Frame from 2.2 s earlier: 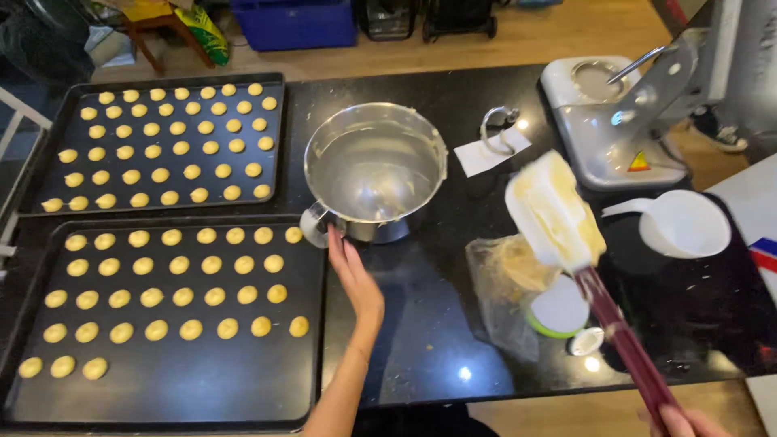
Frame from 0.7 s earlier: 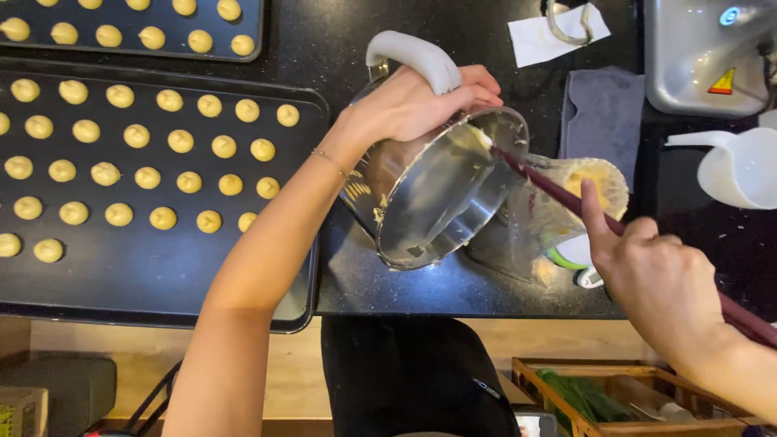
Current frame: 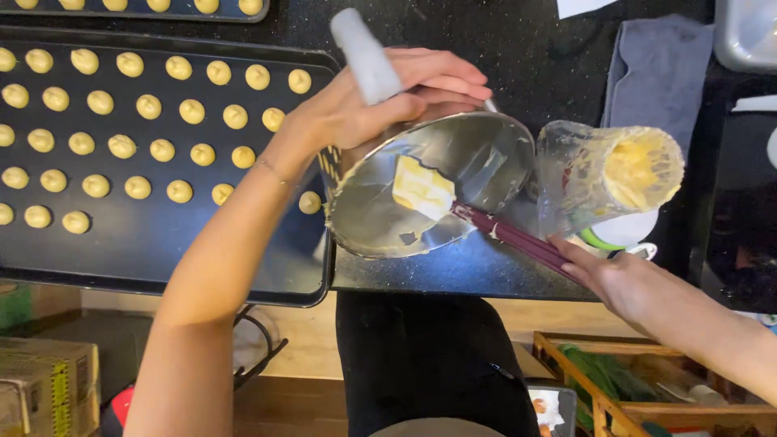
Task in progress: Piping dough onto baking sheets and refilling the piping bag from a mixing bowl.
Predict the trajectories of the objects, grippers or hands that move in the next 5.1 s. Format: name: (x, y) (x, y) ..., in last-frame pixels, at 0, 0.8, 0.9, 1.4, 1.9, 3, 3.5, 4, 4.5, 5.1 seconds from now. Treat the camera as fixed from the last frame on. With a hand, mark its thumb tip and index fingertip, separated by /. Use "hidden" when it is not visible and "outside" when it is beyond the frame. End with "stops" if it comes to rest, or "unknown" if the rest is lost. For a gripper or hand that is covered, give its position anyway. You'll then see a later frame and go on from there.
steel mixing bowl with grey handle: (427, 176) (428, 180) (424, 175) (426, 166) (425, 163) (407, 142) (402, 151) (443, 171) (439, 167) (449, 158)
white spatula with maroon handle: (498, 231) (457, 310) (454, 319) (528, 279) (530, 218) (431, 298) (511, 264) (588, 184) (535, 225) (528, 282)
left hand: (418, 112)/(471, 83) (385, 135)/(424, 85) (378, 139)/(412, 83) (347, 176)/(361, 99) (332, 183)/(344, 108) (307, 168)/(306, 91) (285, 177)/(282, 98) (386, 91)/(437, 54) (407, 97)/(457, 66) (422, 49)/(466, 36)
right hand: (590, 278)/(570, 239) (528, 382)/(507, 349) (524, 387)/(502, 360) (586, 369)/(547, 347) (594, 281)/(574, 218) (487, 346)/(455, 331) (582, 353)/(545, 350) (660, 225)/(628, 171) (609, 271)/(599, 226) (577, 385)/(558, 379)

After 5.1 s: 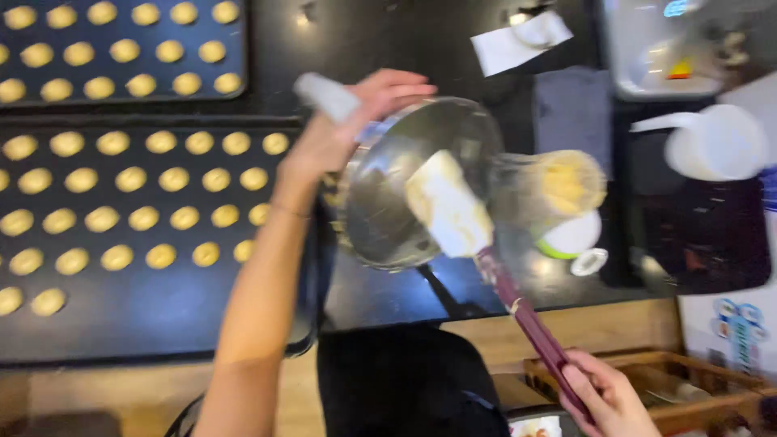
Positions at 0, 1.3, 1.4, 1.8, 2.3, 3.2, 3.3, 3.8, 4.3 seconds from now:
steel mixing bowl with grey handle: (419, 180) (420, 170) (421, 171) (417, 199) (402, 191) (378, 201) (379, 202) (402, 194) (408, 184)
white spatula with maroon handle: (504, 285) (550, 301) (546, 309) (556, 319) (520, 214) (456, 278) (454, 286) (439, 321) (564, 229)
left hand: (388, 93)/(419, 83) (379, 80)/(413, 61) (379, 81)/(413, 62) (424, 114)/(450, 102) (449, 108)/(464, 122) (406, 135)/(433, 136) (407, 134)/(433, 135) (416, 114)/(438, 112) (426, 90)/(441, 93)
right hand: (562, 371)/(545, 370) (558, 374)/(582, 354) (560, 387)/(584, 367) (607, 385)/(623, 378) (574, 245)/(552, 202) (529, 307)/(521, 288) (525, 318)/(517, 301) (500, 373)/(480, 378) (660, 300)/(649, 304)

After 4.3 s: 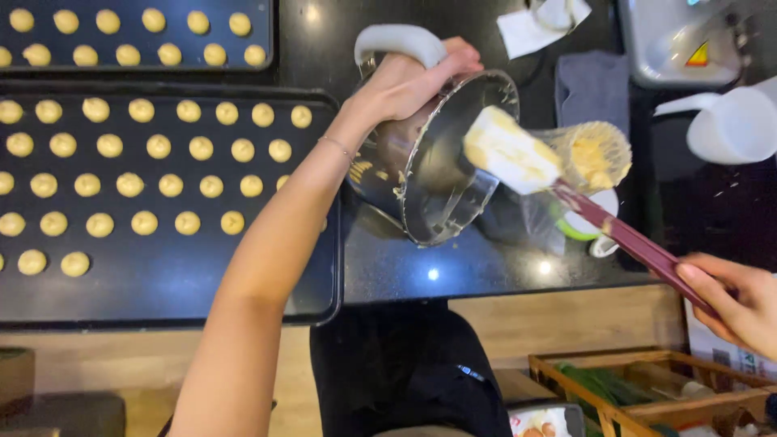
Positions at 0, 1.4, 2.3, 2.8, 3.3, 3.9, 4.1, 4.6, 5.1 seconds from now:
steel mixing bowl with grey handle: (437, 155) (439, 112) (474, 168) (470, 139) (466, 128) (472, 143) (472, 137) (491, 127) (448, 143)
white spatula with maroon handle: (589, 210) (614, 286) (489, 241) (438, 241) (450, 266) (485, 223) (452, 232) (399, 236) (640, 202)
left hand: (460, 59)/(472, 65) (377, 2)/(412, 3) (385, 190)/(368, 123) (370, 201)/(321, 136) (375, 194)/(320, 133) (370, 196)/(318, 141) (371, 194)/(316, 139) (393, 183)/(332, 132) (441, 17)/(465, 4)
right hand: (690, 279)/(678, 285) (624, 358)/(644, 338) (497, 251)/(513, 253) (467, 267)/(464, 281) (501, 312)/(468, 337) (515, 256)/(518, 244) (471, 260)/(475, 255) (425, 269)/(402, 302) (706, 298)/(728, 287)

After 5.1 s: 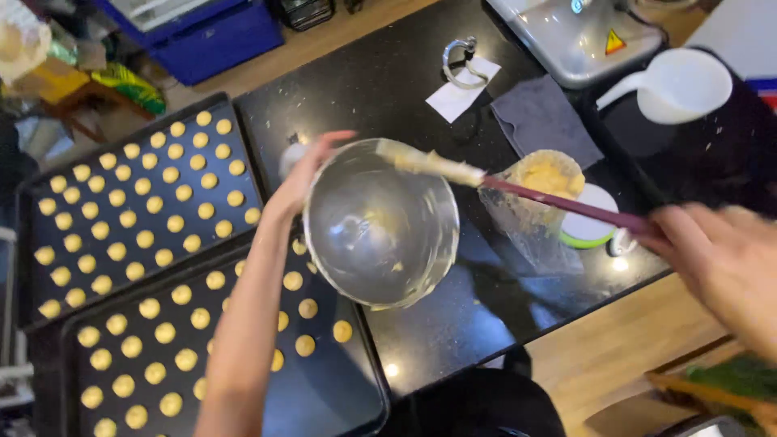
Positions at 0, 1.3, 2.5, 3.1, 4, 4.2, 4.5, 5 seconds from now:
steel mixing bowl with grey handle: (380, 223) (363, 167) (358, 179) stops
white spatula with maroon handle: (540, 197) (658, 185) (698, 155) (623, 201) (482, 153) (415, 185) (445, 257) (445, 257)
left hand: (335, 149)/(351, 133) (297, 145)/(303, 154) (543, 218)/(530, 216) (544, 205)/(540, 200) (443, 303)/(438, 298) (457, 297)/(454, 290) (479, 311)/(472, 288) (527, 332)/(518, 308)
right hand: (638, 245)/(648, 228) (723, 239)/(711, 219) (774, 176)/(750, 205) (691, 211)/(694, 250) (538, 153)/(565, 138) (419, 161)/(428, 151) (584, 244)/(569, 234) (706, 431)/(700, 412)

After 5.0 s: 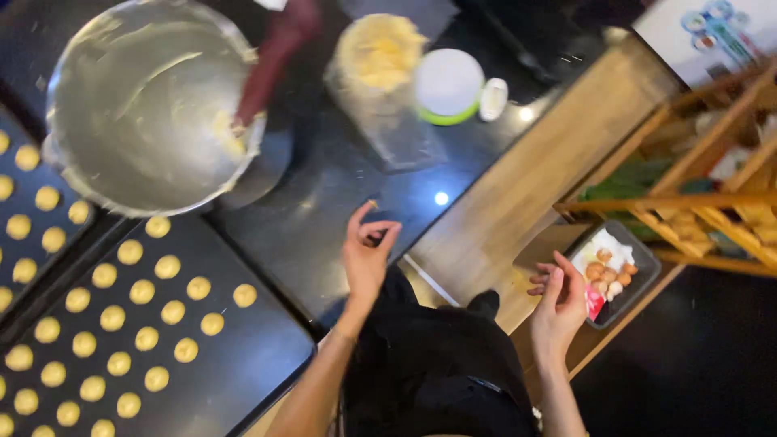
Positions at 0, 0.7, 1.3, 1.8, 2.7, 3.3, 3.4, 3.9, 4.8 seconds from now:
clear plastic piping bag with dough: (381, 75) (381, 75) (381, 75) (381, 75) (381, 75) (381, 75) (381, 75) (393, 183) outside
left hand: (406, 232)/(393, 212) (697, 264)/(699, 261) (685, 285)/(684, 283) (665, 278)/(654, 266) (558, 268)/(559, 269) (355, 221)/(364, 200) (335, 191)/(357, 177) (324, 236)/(357, 208) unknown
right hand: (560, 272)/(558, 256) outside outside (760, 369)/(745, 356) (669, 347)/(663, 340) (477, 225)/(457, 223) (445, 234)/(416, 257) (450, 150)/(431, 162) unknown

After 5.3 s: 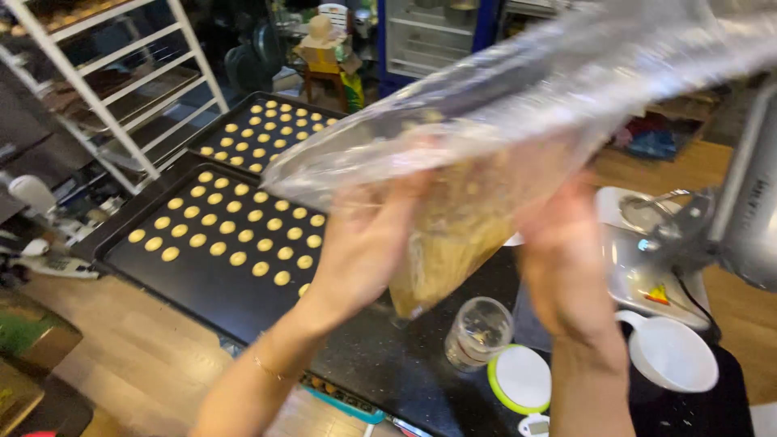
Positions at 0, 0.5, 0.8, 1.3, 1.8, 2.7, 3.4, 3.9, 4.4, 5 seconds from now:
clear plastic piping bag with dough: (461, 200) (203, 182) (160, 164) (200, 160) (262, 258) (256, 265) (252, 262) (263, 266) (265, 273) (274, 278)
left hand: (413, 165)/(430, 144) (237, 64)/(235, 77) (188, 83)/(185, 80) (188, 152)/(189, 140) (229, 265)/(245, 271) (249, 272)/(271, 279) (244, 276)/(271, 288) (231, 260)/(272, 276) (233, 266)/(273, 276) (269, 284)/(288, 291)
right hand: (523, 215)/(520, 132) (158, 111)/(189, 154) (128, 119)/(99, 148) (206, 160)/(222, 144) (265, 243)/(265, 256) (251, 252)/(247, 269) (250, 245)/(248, 260) (263, 249)/(259, 265) (269, 257)/(262, 271) (270, 264)/(269, 282)

